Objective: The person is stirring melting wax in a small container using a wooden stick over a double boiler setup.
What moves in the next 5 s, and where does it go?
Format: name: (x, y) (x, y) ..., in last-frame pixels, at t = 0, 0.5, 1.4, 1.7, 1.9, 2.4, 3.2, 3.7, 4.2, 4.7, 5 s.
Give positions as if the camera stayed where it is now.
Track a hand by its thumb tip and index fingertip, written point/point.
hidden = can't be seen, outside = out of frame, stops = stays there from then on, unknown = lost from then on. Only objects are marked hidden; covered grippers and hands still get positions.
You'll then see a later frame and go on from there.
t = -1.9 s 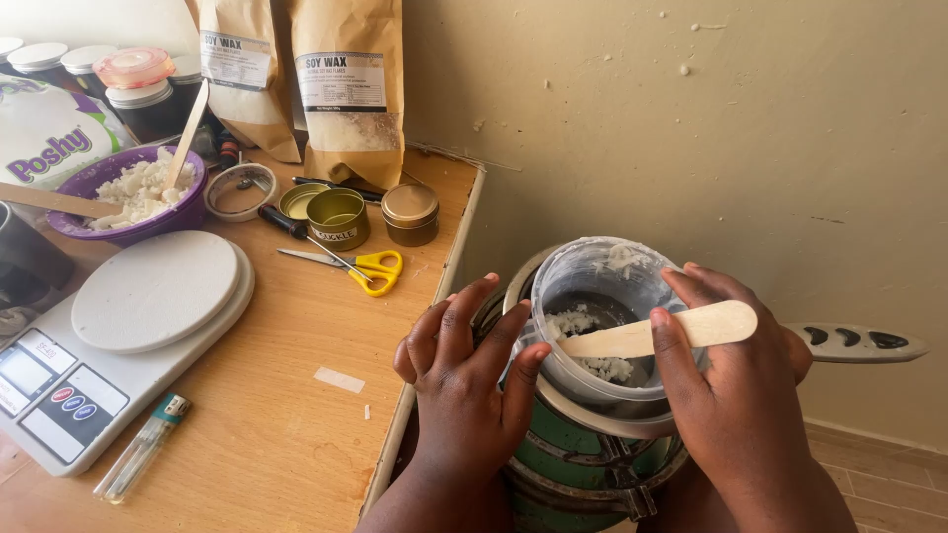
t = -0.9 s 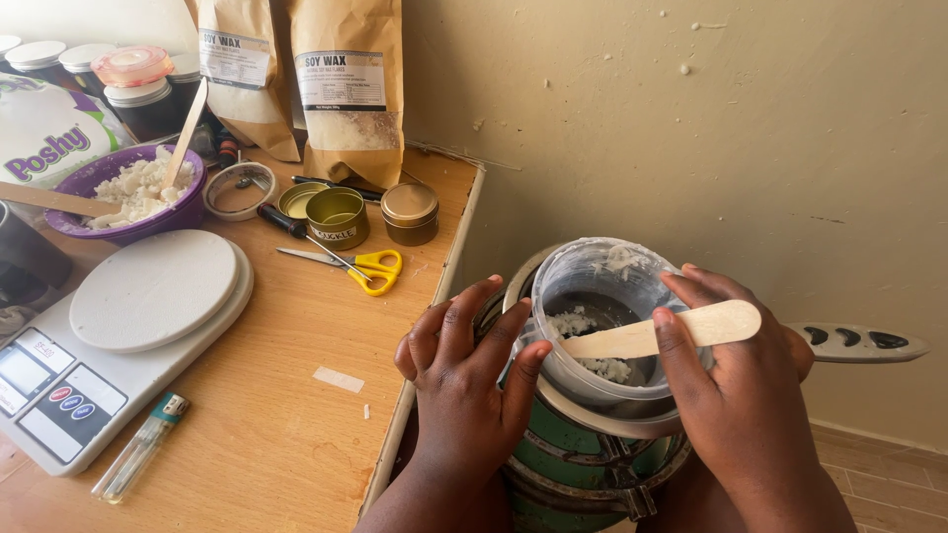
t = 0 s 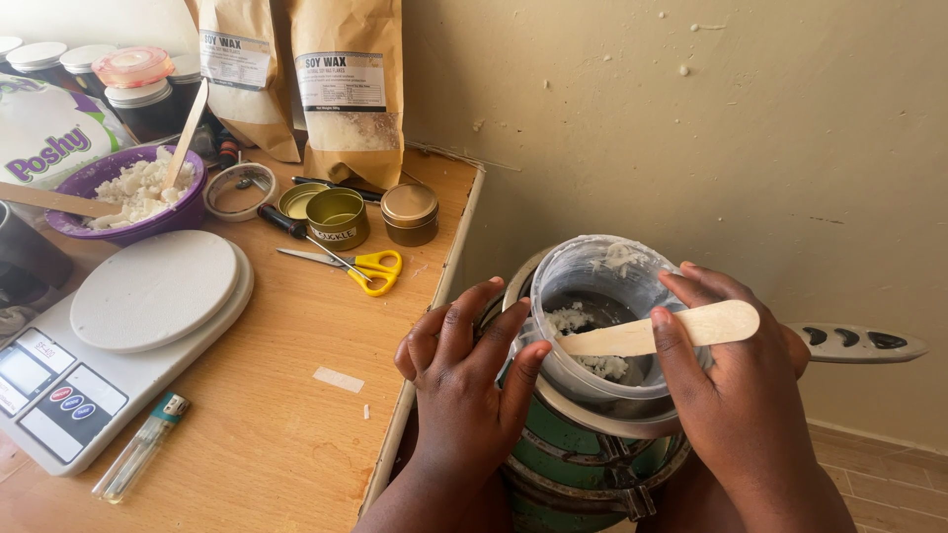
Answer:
clear plastic measuring jug: (610, 321) (610, 325) (611, 325) (611, 324) (610, 322) (607, 322) (629, 339) (629, 335) (629, 338) (629, 339) (634, 332)
wooden stirring stick: (659, 332) (665, 336) (659, 337) (656, 338) (651, 336) (646, 338) (702, 347) (691, 334) (642, 332) (662, 344) (643, 354)
left hand: (539, 345)/(527, 308) (539, 346)/(526, 312) (540, 345)/(525, 309) (534, 343)/(525, 305) (533, 343)/(524, 305) (527, 344)/(520, 307) (554, 373)/(546, 324) (557, 370)/(547, 325) (555, 370)/(549, 326) (561, 378)/(556, 328) (563, 373)/(555, 322)
right hand: (664, 318)/(663, 280) (669, 320)/(662, 286) (665, 324)/(660, 288) (666, 324)/(662, 289) (661, 324)/(658, 289) (653, 327)/(653, 291) (703, 327)/(688, 306) (726, 337)/(721, 305) (658, 339)/(630, 312) (685, 339)/(691, 289) (653, 349)/(639, 317)

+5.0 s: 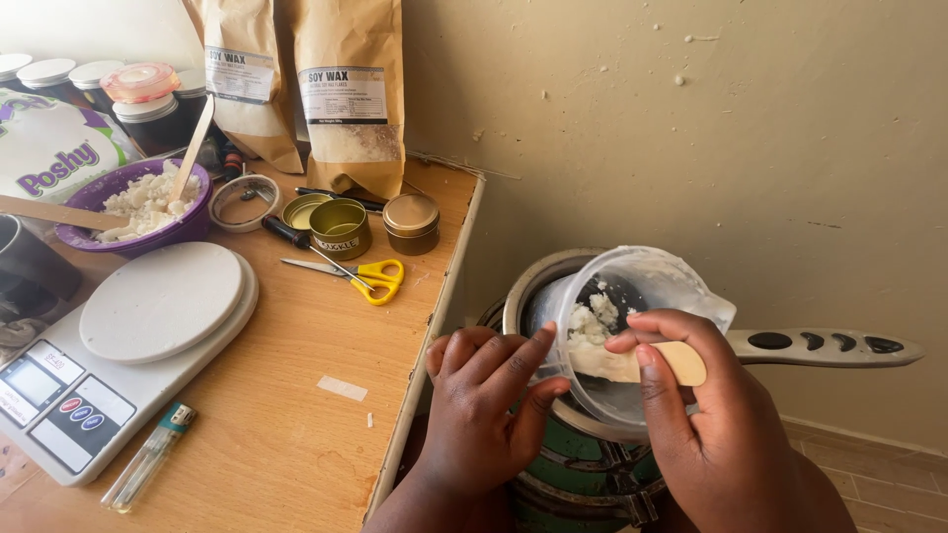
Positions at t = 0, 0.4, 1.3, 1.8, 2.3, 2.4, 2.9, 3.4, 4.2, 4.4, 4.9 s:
clear plastic measuring jug: (631, 339) (630, 328) (628, 330) (624, 328) (627, 333) (627, 333) (628, 325) (623, 325) (623, 327) (621, 325) (613, 321)
wooden stirring stick: (640, 361) (658, 356) (726, 339) (676, 341) (645, 363) (641, 369) (652, 368) (651, 336) (660, 350) (661, 366) (658, 340)
left hand: (562, 380)/(553, 330) (556, 371)/(546, 324) (548, 366)/(539, 321) (544, 366)/(538, 320) (554, 371)/(549, 324) (552, 371)/(547, 327) (555, 373)/(546, 323) (550, 370)/(540, 319) (549, 370)/(539, 319) (546, 365)/(535, 317) (534, 362)/(525, 311)
right hand: (649, 356)/(635, 324) (677, 373)/(627, 347) (760, 341)/(740, 325) (700, 333)/(676, 321) (660, 362)/(627, 341) (652, 362)/(619, 355) (685, 394)/(622, 356) (675, 372)/(644, 346) (705, 339)/(675, 333) (690, 340)/(663, 342) (718, 379)/(657, 351)

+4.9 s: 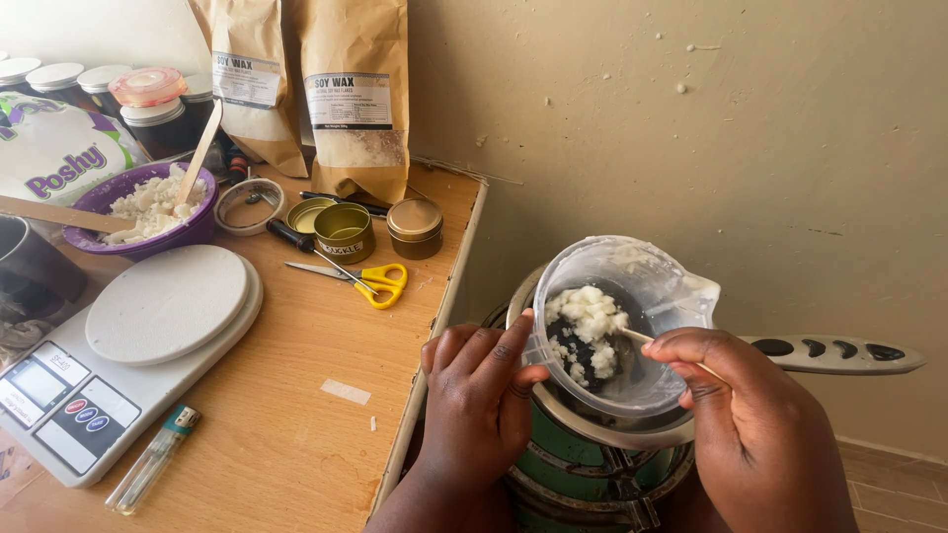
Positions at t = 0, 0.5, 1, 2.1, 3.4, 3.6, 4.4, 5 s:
wooden stirring stick: (661, 345) (689, 339) (679, 363) (659, 344) (701, 355) stops
right hand: (720, 384)/(659, 356) (727, 340)/(704, 324) (719, 348)/(700, 338) (683, 341)/(647, 337) (735, 482)/(713, 445) (707, 493)/(697, 420) unknown

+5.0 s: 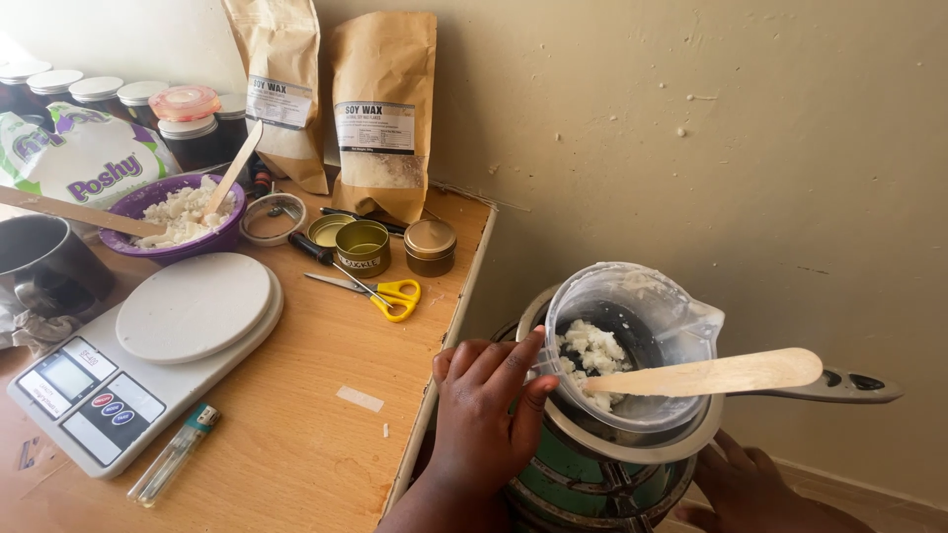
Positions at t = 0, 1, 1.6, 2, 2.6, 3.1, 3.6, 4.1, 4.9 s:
wooden stirring stick: (704, 376) (644, 323) (665, 342) (656, 337) (644, 362) (707, 325) (674, 338) (662, 342) (646, 363)
left hand: (550, 379)/(541, 334) (567, 389)/(552, 348) (567, 392)/(553, 350) (568, 393)/(558, 349) (565, 388)/(557, 345) (563, 385)/(551, 339) (564, 387)/(553, 343) (565, 392)/(557, 346) (571, 392)/(555, 346)
right hand: (678, 516)/(678, 458) (673, 301)/(647, 299) (702, 320)/(674, 317) (696, 318)/(668, 315) (661, 347)/(637, 352) (747, 318)/(731, 313) (713, 318)/(682, 321) (702, 328)/(676, 322) (665, 377)/(625, 352)

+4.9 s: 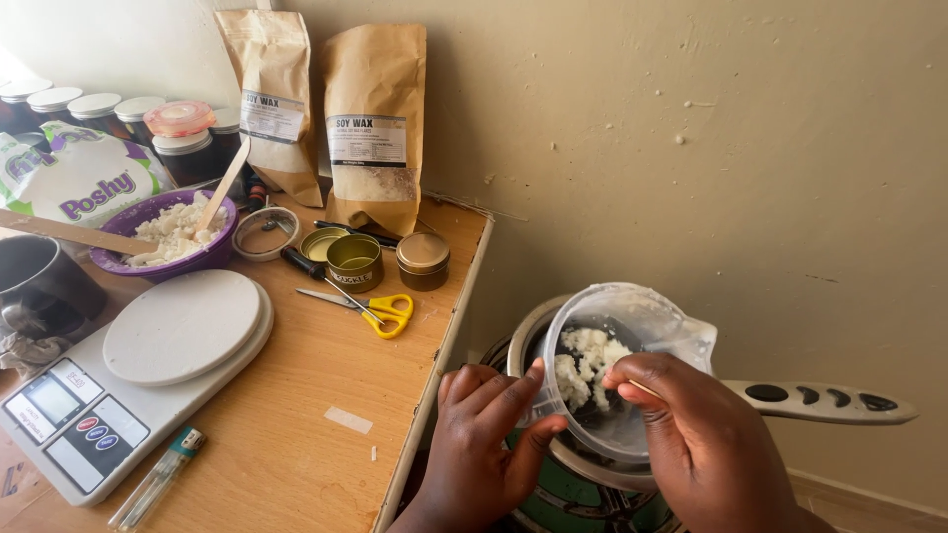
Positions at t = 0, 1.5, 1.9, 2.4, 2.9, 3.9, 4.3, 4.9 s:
wooden stirring stick: (640, 386) (631, 388) (651, 389) (627, 395) (662, 381) (769, 386) (691, 363) (624, 390)
right hand: (662, 400)/(619, 374) (636, 383)/(609, 369) (679, 374)/(661, 345) (636, 380)/(617, 363) (677, 390)/(640, 375) (853, 383)/(829, 363) (732, 353)/(719, 340) (641, 374)/(620, 356)

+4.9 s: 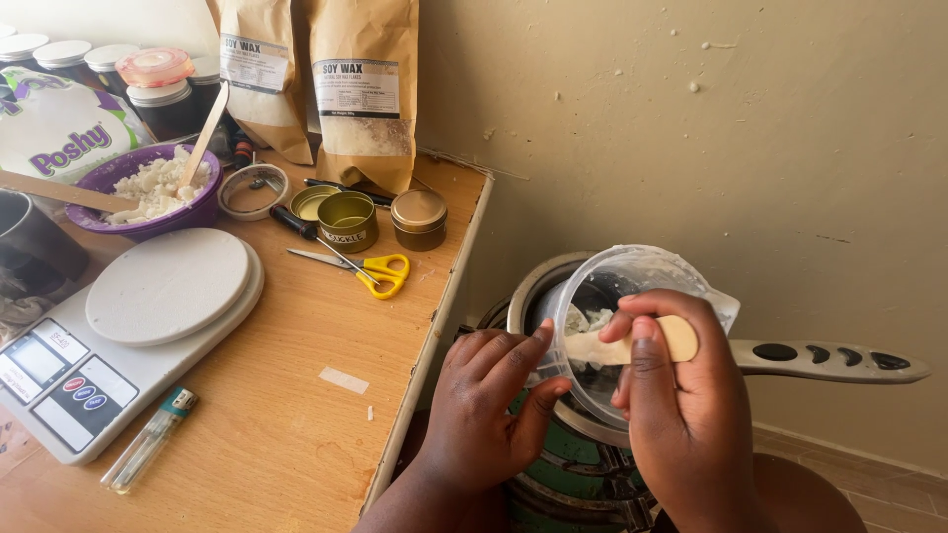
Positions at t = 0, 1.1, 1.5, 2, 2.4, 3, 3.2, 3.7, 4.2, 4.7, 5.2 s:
clear plastic measuring jug: (633, 338) (635, 337) (634, 342) (634, 344) (636, 338) (634, 338) (636, 338) (635, 340) (635, 334) (611, 319) (600, 327)
wooden stirring stick: (631, 345) (711, 334) (695, 315) (639, 345) (657, 343) (727, 319) (768, 324) (693, 316) (668, 345) (673, 344) (684, 326)
left hand: (564, 378)/(554, 328) (563, 376)/(554, 325) (562, 375)/(556, 326) (565, 377)/(558, 328) (566, 378)/(557, 326) (561, 374)/(554, 325) (562, 374)/(553, 323) (565, 375)/(557, 325) (567, 374)/(556, 323) (549, 359)/(530, 312) (544, 355)/(525, 314)
right hand: (650, 328)/(628, 311) (729, 340)/(708, 316) (731, 309)/(724, 295) (663, 319)/(631, 320) (661, 346)/(643, 341) (785, 304)/(779, 302) (854, 313)/(842, 309) (749, 304)/(738, 296) (698, 312)/(677, 315) (691, 311)/(683, 270) (681, 309)/(667, 282)

